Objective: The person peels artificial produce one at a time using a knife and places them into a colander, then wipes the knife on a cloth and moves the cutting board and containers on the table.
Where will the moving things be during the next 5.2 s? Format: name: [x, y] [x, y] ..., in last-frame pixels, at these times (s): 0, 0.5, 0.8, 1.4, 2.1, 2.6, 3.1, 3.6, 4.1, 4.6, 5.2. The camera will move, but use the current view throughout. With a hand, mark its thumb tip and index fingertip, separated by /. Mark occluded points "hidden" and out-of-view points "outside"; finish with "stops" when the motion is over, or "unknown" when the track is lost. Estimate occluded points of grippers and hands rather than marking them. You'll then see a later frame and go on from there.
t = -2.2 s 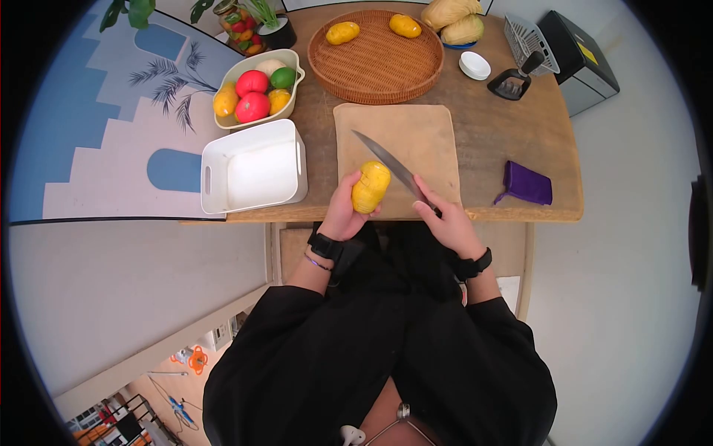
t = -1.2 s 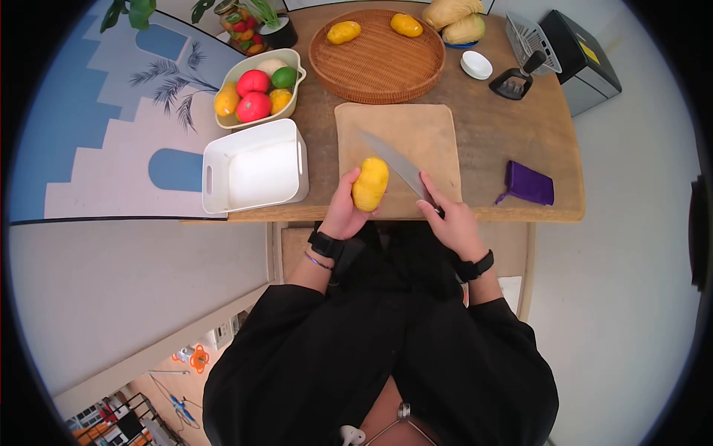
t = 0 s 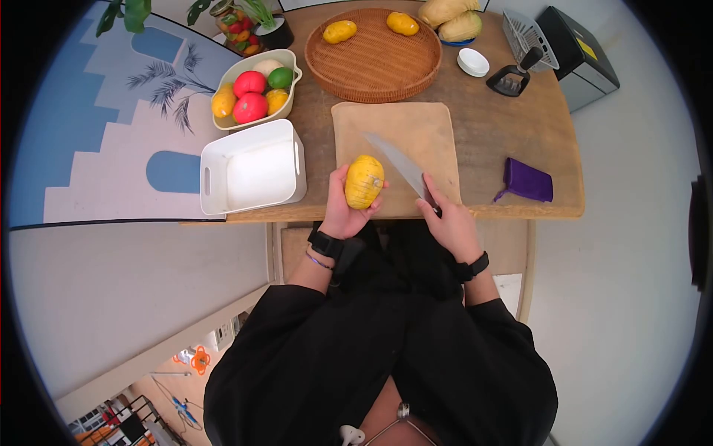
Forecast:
kitchen knife with black handle: [408, 171] [362, 208] [374, 185] [371, 200] [378, 190] [390, 177] [361, 199] [389, 166] [399, 175] [408, 161] [392, 169]
yellow artificial potato: [364, 182] [372, 180] [375, 184] [369, 175] [371, 181] [371, 187] [378, 177] [377, 189] [373, 188] [365, 174] [358, 171]
left hand: [342, 163]/[375, 168] [348, 162]/[380, 167] [350, 167]/[379, 171] [343, 160]/[374, 164] [346, 167]/[374, 169] [351, 167]/[376, 172] [356, 164]/[383, 169] [362, 172]/[385, 177] [382, 207]/[379, 172] [375, 180]/[366, 161] [338, 158]/[363, 160]
right hand: [419, 206]/[425, 174] [391, 237]/[387, 200] [399, 221]/[399, 183] [400, 231]/[399, 195] [402, 222]/[403, 186] [408, 210]/[412, 176] [391, 231]/[389, 194] [408, 207]/[411, 172] [421, 210]/[423, 176] [421, 204]/[426, 172] [403, 212]/[413, 176]

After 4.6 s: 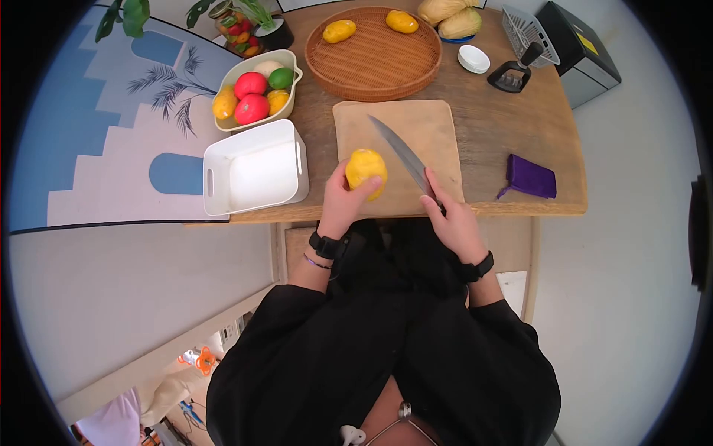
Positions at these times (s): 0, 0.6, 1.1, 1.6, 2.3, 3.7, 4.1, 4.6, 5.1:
kitchen knife with black handle: [409, 159] [394, 167] [392, 172] [385, 173] [400, 170] [434, 154] [416, 165] [457, 154] [480, 148]
yellow artificial potato: [367, 173] [359, 170] [360, 178] [362, 188] [360, 177] [349, 167] [280, 85] [276, 98] [276, 98]
left hand: [377, 179]/[367, 160] [339, 157]/[365, 159] [340, 159]/[368, 163] [345, 164]/[374, 171] [335, 161]/[367, 162] [338, 153]/[350, 150] [284, 96]/[274, 74] [342, 104]/[335, 82] [354, 31]/[342, 11]
right hand: [423, 202]/[428, 170] [405, 210]/[415, 174] [406, 215]/[413, 178] [407, 212]/[412, 176] [411, 213]/[415, 177] [443, 199]/[454, 167] [429, 208]/[440, 174] [460, 195]/[473, 165] [480, 183]/[495, 160]

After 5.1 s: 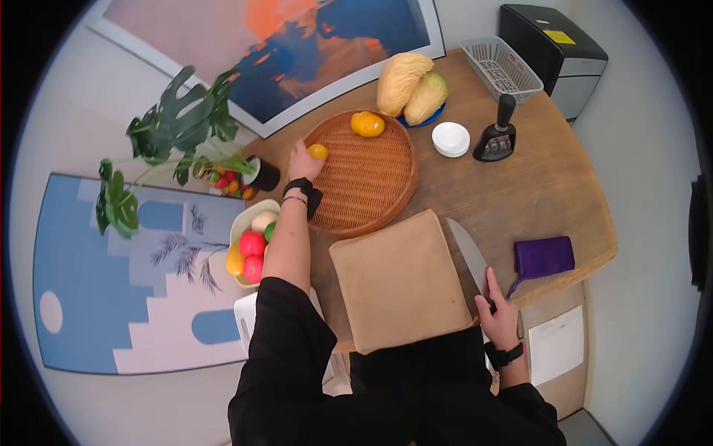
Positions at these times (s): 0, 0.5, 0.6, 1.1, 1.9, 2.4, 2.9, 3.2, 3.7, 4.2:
kitchen knife with black handle: [474, 261] [491, 260] [492, 257] [460, 297] [392, 312] [410, 294] [363, 336] [364, 336] [369, 326] [348, 347]
orange-yellow artificial potato: [315, 153] [354, 178] [377, 243] [381, 328] [376, 323] [348, 334] [349, 318] [346, 325] [342, 322] [350, 332]
left hand: [324, 158]/[305, 139] [371, 192]/[354, 166] [389, 246]/[380, 223] [399, 336]/[384, 307] [394, 329]/[371, 305] [368, 338]/[353, 315] [330, 317]/[348, 303] [327, 319]/[344, 307] [326, 316]/[342, 306] [356, 352]/[353, 321]
right hand: [478, 300]/[491, 269] [487, 297]/[504, 269] [485, 295]/[503, 268] [459, 330]/[470, 301] [411, 344]/[409, 316] [423, 330]/[429, 300] [394, 357]/[390, 330] [398, 353]/[393, 328] [391, 355]/[386, 329] [381, 371]/[370, 347]

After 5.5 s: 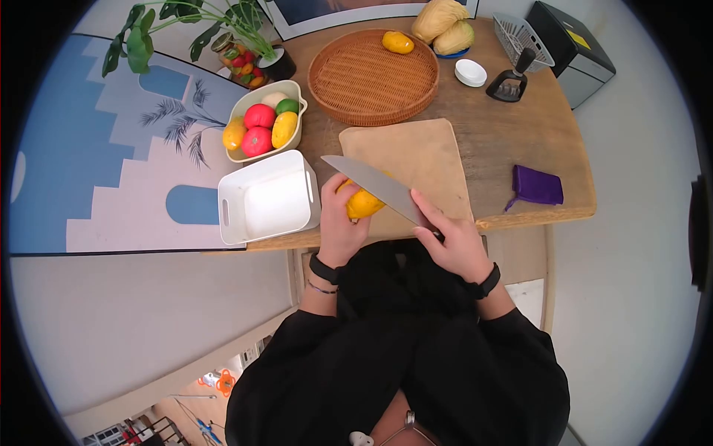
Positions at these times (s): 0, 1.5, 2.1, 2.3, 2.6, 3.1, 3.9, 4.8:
kitchen knife with black handle: [384, 190] [413, 174] [378, 204] [377, 215] [372, 225] stops
orange-yellow artificial potato: [361, 200] [374, 190] [373, 195] [368, 194] [376, 194] [388, 199] [380, 197] [378, 197]
left hand: [364, 206]/[357, 183] [377, 208]/[369, 180] [347, 180]/[379, 177] [337, 182]/[371, 178] [349, 183]/[386, 189] [362, 190]/[392, 191] [357, 187]/[389, 188] [357, 185]/[385, 188]
right hand: [419, 227]/[418, 188] [426, 219]/[433, 181] [403, 244]/[404, 206] [404, 247]/[403, 211] [403, 253]/[396, 219] stops

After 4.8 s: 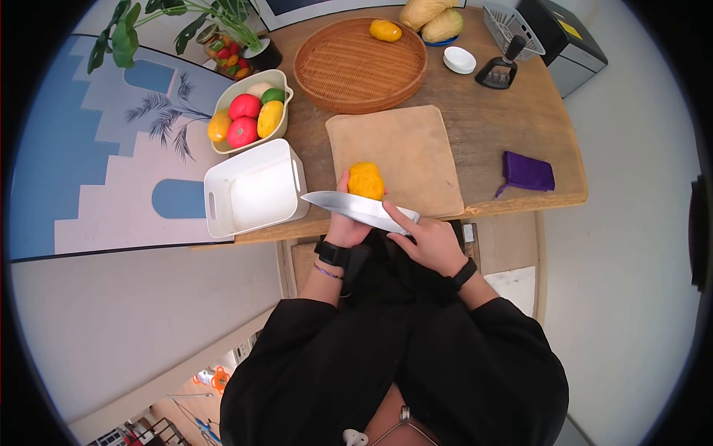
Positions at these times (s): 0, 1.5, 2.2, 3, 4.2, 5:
kitchen knife with black handle: [363, 211] [393, 170] [366, 199] [381, 187] [379, 181] [358, 192]
right hand: [393, 236]/[387, 203] [409, 204]/[409, 174] [399, 229]/[393, 192] [411, 226]/[405, 190] [405, 217]/[404, 179] [388, 218]/[384, 184]

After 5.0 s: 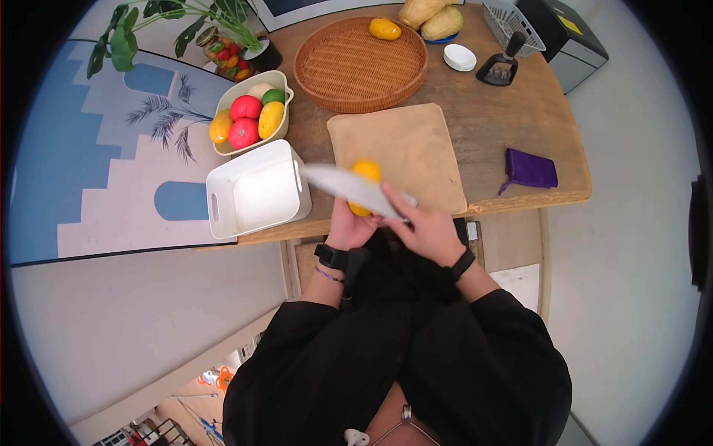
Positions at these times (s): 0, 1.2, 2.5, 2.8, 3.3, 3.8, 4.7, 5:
kitchen knife with black handle: [360, 192] [361, 213] [358, 209] [384, 163] [352, 215] [386, 169] [370, 187] [379, 168]
right hand: [390, 218]/[386, 183] [392, 237]/[384, 201] [392, 233]/[386, 198] [408, 209]/[410, 172] [386, 238]/[375, 206] [409, 209]/[410, 173] [401, 219]/[397, 183] [403, 210]/[403, 175]

